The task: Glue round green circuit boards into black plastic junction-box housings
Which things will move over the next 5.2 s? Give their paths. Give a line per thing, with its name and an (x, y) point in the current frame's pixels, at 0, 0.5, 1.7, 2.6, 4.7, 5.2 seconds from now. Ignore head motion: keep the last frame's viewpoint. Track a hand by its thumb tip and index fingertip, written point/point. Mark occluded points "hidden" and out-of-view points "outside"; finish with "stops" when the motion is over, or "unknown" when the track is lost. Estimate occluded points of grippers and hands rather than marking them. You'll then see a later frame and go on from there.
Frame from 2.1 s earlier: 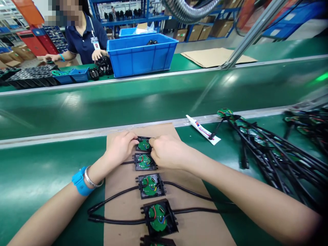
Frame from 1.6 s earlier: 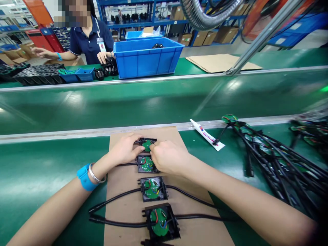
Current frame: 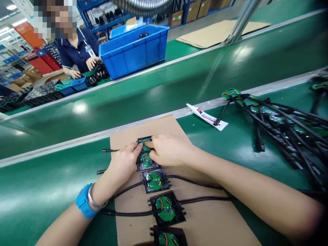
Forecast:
bunch of black housings with green boards and cables: (155, 180) (155, 180) (155, 180) (155, 180) (113, 138) (64, 126)
left hand: (131, 155)/(142, 144) (142, 149)/(148, 148) (143, 152)/(153, 146) (132, 144)/(140, 139) (82, 150)/(89, 141) (91, 119)/(87, 112)
right hand: (153, 150)/(148, 146) (161, 149)/(161, 151) (165, 148)/(159, 148) (161, 142)/(155, 142) unknown

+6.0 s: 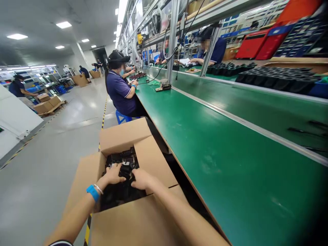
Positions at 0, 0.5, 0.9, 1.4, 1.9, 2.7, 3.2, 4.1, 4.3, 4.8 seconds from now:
left hand: (122, 173)/(122, 166) (126, 171)/(126, 167) (114, 156)/(114, 153) (168, 152)/(167, 148) unknown
right hand: (132, 184)/(133, 177) (126, 193)/(130, 182) (126, 174)/(131, 175) (269, 235)/(270, 237) unknown

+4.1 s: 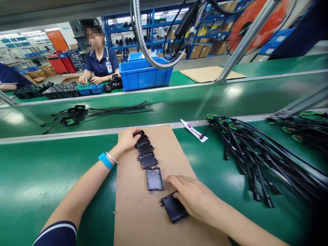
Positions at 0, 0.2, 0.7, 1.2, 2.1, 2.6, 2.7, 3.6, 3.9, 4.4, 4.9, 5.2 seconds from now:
black plastic housing: (139, 137) (141, 138) (146, 140) (149, 144) stops
black plastic housing: (154, 180) (151, 182) (153, 180) (155, 189) stops
black plastic housing: (174, 207) (167, 197) (155, 202) (158, 217) stops
round green circuit board with cables: hidden hidden hidden hidden hidden hidden hidden hidden hidden hidden (241, 116) (133, 136)
left hand: (139, 135)/(141, 131) (141, 137)/(144, 132) (144, 138)/(149, 134) (146, 141)/(150, 139) (184, 165)/(185, 157) (224, 149)/(230, 151) (234, 144)/(240, 146) (290, 176)/(261, 170) (255, 139)/(229, 141) (269, 135)/(239, 112) (194, 128)/(189, 127) (111, 157)/(120, 153)
right hand: (177, 191)/(165, 184) (163, 182)/(160, 184) (159, 192)/(153, 179) (186, 166)/(180, 153) (247, 135)/(253, 135) outside/(326, 120) outside (297, 132)/(296, 134) outside outside (303, 157)/(300, 157) outside

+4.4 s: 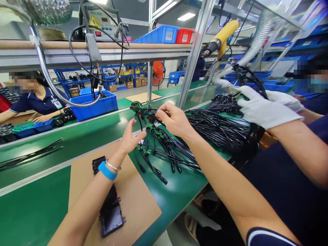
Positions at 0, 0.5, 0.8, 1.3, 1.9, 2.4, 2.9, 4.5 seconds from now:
round green circuit board with cables: hidden (122, 124) (72, 155) (107, 191) (100, 160) stops
round green circuit board with cables: hidden hidden hidden (116, 210) (118, 213) (117, 214) (115, 226) (103, 168)
round green circuit board with cables: hidden hidden hidden (116, 227) (115, 223) (115, 223) hidden (105, 182)
left hand: (146, 129)/(138, 121) (103, 136)/(100, 136) (52, 181)/(63, 174) (89, 208)/(99, 195) (86, 166)/(89, 165) (96, 210)/(98, 206) (96, 224)/(94, 222) (78, 195)/(78, 199)
right hand: (156, 110)/(159, 114) (153, 135)/(154, 136) (178, 127)/(175, 125) (107, 198)/(106, 191) (114, 153)/(113, 155) (115, 206)/(118, 194) (118, 220)/(121, 214) (124, 171)/(123, 174)

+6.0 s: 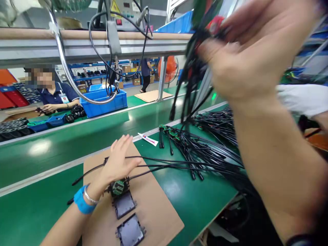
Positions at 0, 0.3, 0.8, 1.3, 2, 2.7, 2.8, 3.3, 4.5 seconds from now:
round green circuit board with cables: hidden (138, 113) (111, 133) (134, 196) (123, 198) (115, 199) (114, 199) (104, 202) (104, 202)
round green circuit board with cables: hidden (132, 104) (88, 141) (128, 223) (133, 226) (129, 229) (129, 229) (131, 233) (126, 224)
round green circuit board with cables: hidden (129, 98) (56, 156) outside outside outside outside outside outside
left hand: (139, 157)/(133, 136) (151, 126)/(150, 111) (113, 169)/(124, 137) (88, 245)/(102, 237) (113, 235)/(114, 241) (91, 218)/(91, 224) (91, 219)/(91, 220) (103, 244)/(108, 244) (99, 232)/(101, 234)
right hand: (194, 53)/(201, 39) (148, 112)/(151, 100) (151, 131)/(154, 138) (180, 152)/(183, 141) (135, 210)/(142, 211) (128, 188)/(130, 192) (129, 189)/(129, 190) (126, 237)/(130, 233) (134, 212)/(133, 209)

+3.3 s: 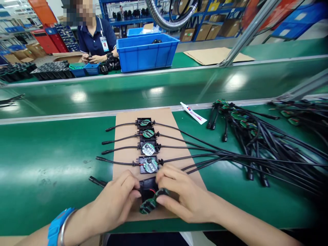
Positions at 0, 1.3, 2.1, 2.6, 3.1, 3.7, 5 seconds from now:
black plastic housing: hidden hidden hidden hidden (158, 229) (157, 202) (153, 189)
round green circuit board with cables: (161, 195) (154, 184) (153, 177) (152, 173) stops
round green circuit board with cables: (149, 206) (148, 211) (147, 210) (146, 209) (144, 191) (153, 202) (157, 195)
left hand: (135, 191)/(139, 193) (129, 179)/(130, 179) outside unknown
right hand: (161, 200)/(164, 198) (165, 179)/(163, 176) unknown

